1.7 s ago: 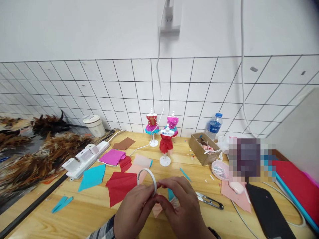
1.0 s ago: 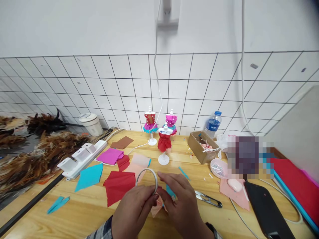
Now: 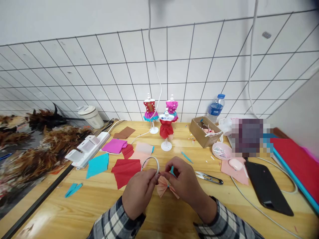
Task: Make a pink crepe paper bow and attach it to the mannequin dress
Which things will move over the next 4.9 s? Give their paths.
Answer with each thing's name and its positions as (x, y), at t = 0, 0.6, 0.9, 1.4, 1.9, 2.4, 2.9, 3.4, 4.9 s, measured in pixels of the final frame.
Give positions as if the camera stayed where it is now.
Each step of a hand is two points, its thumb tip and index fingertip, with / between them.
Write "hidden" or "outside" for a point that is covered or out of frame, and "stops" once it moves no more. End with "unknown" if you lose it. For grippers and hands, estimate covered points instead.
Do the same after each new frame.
thin white tape roll: (151, 168) (151, 168) (158, 171) (158, 172) (136, 161) stops
small white tape piece: hidden hidden hidden hidden (163, 174) (163, 179) (158, 170) (159, 174) (154, 175)
left hand: (159, 176)/(158, 184) (161, 176)/(159, 184) (160, 178)/(163, 177) (150, 174)/(152, 182) (143, 165)/(142, 159) (167, 181)/(167, 190) (158, 184)/(164, 173) (160, 183)/(165, 185) (154, 180)/(158, 184)
right hand: (162, 173)/(165, 170) (162, 174)/(161, 165) (166, 169)/(166, 169) (167, 179)/(162, 182) (167, 173)/(168, 175) (166, 175)/(167, 177) (165, 177)/(161, 172) (163, 181)/(161, 180) (160, 181)/(154, 181)

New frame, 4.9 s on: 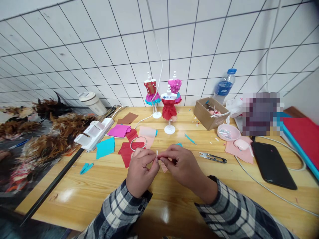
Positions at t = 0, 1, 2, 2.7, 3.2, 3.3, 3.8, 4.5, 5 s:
pink crepe paper bow: (164, 166) (164, 166) (164, 166) (164, 166) (164, 166) (164, 166) (164, 166) (164, 166) (174, 163)
small white tape piece: (157, 153) (156, 154) (164, 155) (218, 104) (215, 104) hidden hidden hidden hidden
left hand: (157, 157)/(160, 161) (157, 156)/(161, 163) (163, 160)/(169, 166) (158, 166)/(168, 167) (159, 162)/(169, 161) (160, 161)/(171, 159) (159, 170)/(169, 171) (168, 169)/(174, 173) (169, 159)/(164, 154)
right hand: (162, 159)/(157, 159) (163, 157)/(156, 159) (169, 156)/(168, 157) (222, 102)/(223, 103) (218, 103)/(217, 102) (221, 102)/(219, 97) (167, 168)/(163, 165) (171, 166)/(169, 168) (186, 160)/(182, 149)

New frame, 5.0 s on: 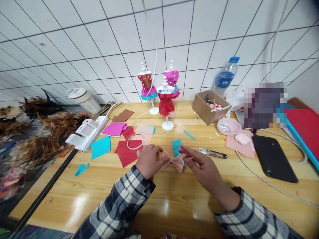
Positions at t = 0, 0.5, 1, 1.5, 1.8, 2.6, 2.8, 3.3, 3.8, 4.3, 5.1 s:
pink crepe paper bow: (172, 161) (175, 158) (174, 166) (174, 170) (173, 173) (171, 162) (169, 160) (168, 161) (167, 161) (169, 169) (170, 161)
left hand: (167, 158)/(162, 152) (169, 158)/(162, 159) (177, 171)/(173, 159) (177, 174)/(172, 155) (176, 175)/(179, 174) (172, 163)/(171, 165) (169, 159)/(169, 161) (169, 161)/(168, 164) (168, 161)/(168, 163) (170, 168)/(170, 171) (166, 157)/(165, 165)
right hand: (185, 159)/(180, 148) (189, 152)/(195, 135) (175, 157)/(194, 136) (172, 165)/(193, 138) (173, 168)/(193, 139) (175, 164)/(181, 151) (178, 165)/(176, 157) (176, 170)/(169, 160) (176, 170)/(166, 161) (184, 164)/(177, 157) (175, 163)/(174, 159)

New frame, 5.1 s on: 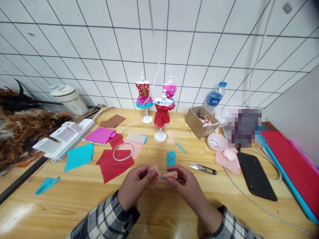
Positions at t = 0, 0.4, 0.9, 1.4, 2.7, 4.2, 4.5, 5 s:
pink crepe paper bow: (162, 177) (163, 175) (163, 175) (155, 176) (160, 182) (161, 185) stops
black-handled thread snips: (203, 169) (203, 169) (203, 169) (198, 167) (175, 186) (174, 189) stops
left hand: (159, 172)/(157, 182) (163, 180)/(158, 162) (166, 180)/(164, 166) (156, 174)/(157, 176) (163, 183)/(164, 183) (162, 185)/(163, 191) stops
right hand: (168, 179)/(167, 174) (169, 174)/(166, 178) (168, 175)/(167, 177) (198, 162)/(196, 158) (174, 188)/(174, 188) (171, 190)/(172, 190) stops

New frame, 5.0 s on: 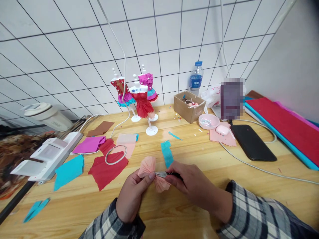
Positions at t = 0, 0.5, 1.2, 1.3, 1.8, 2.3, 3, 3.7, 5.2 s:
pink crepe paper bow: (155, 174) (155, 173) (121, 159) (118, 156) (114, 75) (143, 18) (146, 45) (145, 54) (114, 84)
black-handled thread snips: (169, 175) (171, 172) (188, 147) stops
mini mannequin in red dress: (144, 105) (144, 105) (144, 105) (144, 105) (144, 105) (157, 103) (161, 107) (158, 101) (124, 100)
left hand: (155, 174)/(155, 183) (155, 173)/(160, 170) (146, 160)/(146, 171) (146, 157)/(147, 168) (142, 135)/(133, 129) (155, 117)/(155, 117) (159, 130)/(161, 139) (160, 135)/(164, 141) (136, 121)/(140, 129)
right hand: (166, 177)/(169, 178) (168, 175)/(169, 175) (150, 166)/(152, 163) (148, 158)/(151, 156) (149, 116)/(154, 116) (161, 97)/(172, 92) (164, 99)/(178, 95) (158, 99)/(170, 85) (173, 148)/(169, 142)

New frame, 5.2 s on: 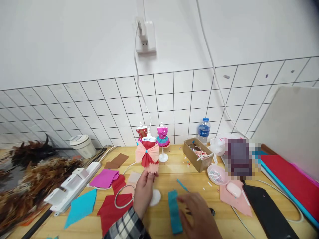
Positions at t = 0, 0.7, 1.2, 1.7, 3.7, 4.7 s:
pink crepe paper bow: (147, 153) (159, 153) (158, 156) stops
mini mannequin in red dress: (150, 158) (161, 154) stops
magenta crepe paper: (104, 179) (104, 179) (104, 179) (104, 179) (106, 179) (172, 221)
wide teal paper strip: (175, 212) (178, 205) (176, 200) (179, 198) stops
left hand: (153, 171)/(155, 177) (163, 163)/(165, 165) (157, 187)/(155, 174) (117, 223)/(121, 208) (106, 183)/(106, 176) (185, 236)/(176, 223)
right hand: (184, 207)/(180, 199) (183, 224)/(181, 222) (185, 214)/(183, 213) (152, 228)/(145, 218) (189, 215)/(183, 211) (176, 237)/(181, 221)

